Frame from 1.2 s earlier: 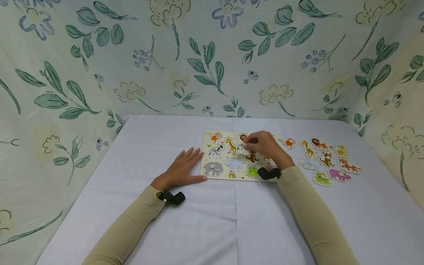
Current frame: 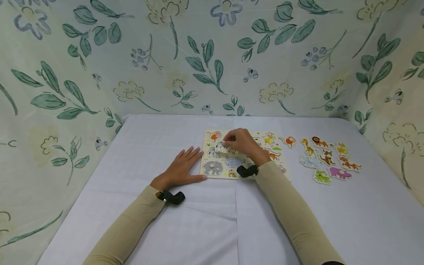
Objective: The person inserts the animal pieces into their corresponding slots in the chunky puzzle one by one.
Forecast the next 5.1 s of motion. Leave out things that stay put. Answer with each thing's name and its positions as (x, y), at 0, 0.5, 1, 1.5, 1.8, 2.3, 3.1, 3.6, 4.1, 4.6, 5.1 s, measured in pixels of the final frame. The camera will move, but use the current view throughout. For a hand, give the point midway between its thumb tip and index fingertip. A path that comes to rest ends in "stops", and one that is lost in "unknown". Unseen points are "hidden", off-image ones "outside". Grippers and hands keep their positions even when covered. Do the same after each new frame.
zebra puzzle piece: (221, 148) (216, 149) stops
right hand: (227, 143) (222, 144) (219, 144) (219, 145) stops

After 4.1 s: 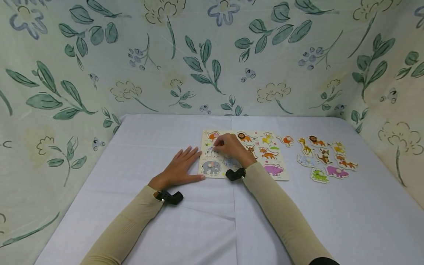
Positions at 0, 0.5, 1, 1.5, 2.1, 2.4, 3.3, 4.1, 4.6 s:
right hand: (217, 148) (217, 148) (217, 148) (217, 148) (219, 145) (223, 142) (229, 134) (245, 134) (252, 132)

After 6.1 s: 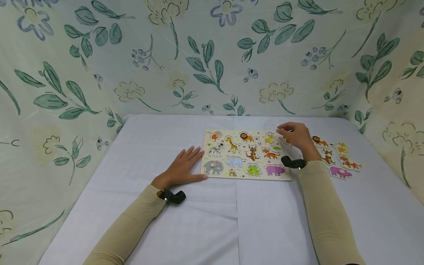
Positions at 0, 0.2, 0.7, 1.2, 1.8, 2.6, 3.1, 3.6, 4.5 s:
right hand: (282, 129) (285, 128) (289, 131) (291, 134) (292, 138) (293, 139) (293, 139) (293, 138) (286, 135)

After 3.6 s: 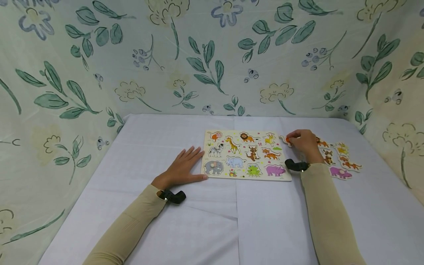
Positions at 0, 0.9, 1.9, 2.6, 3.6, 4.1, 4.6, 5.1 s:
orange flamingo puzzle piece: (288, 140) (282, 137) (270, 136) (265, 135) (250, 133) (242, 132) (236, 131) (231, 131)
right hand: (294, 138) (286, 135) (273, 133) (269, 133) (254, 132) (246, 130) (240, 129) (234, 129)

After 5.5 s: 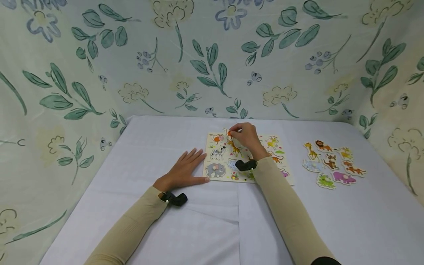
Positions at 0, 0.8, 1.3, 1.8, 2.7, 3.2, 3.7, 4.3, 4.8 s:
orange flamingo puzzle piece: (230, 133) (223, 134) (220, 135) (218, 137) stops
right hand: (234, 132) (226, 132) (223, 134) (221, 135) (219, 136) (219, 136) (219, 137) (219, 136) (224, 135)

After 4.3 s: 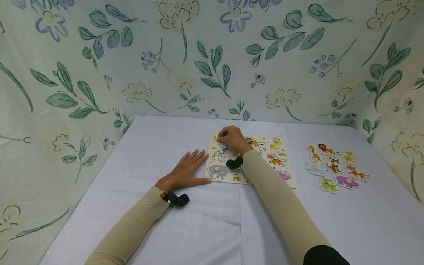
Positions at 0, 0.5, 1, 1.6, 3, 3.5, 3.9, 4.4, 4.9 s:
right hand: (221, 138) (226, 136) (234, 136) (241, 135) (262, 137) (273, 134) (282, 134) (293, 133) (303, 134)

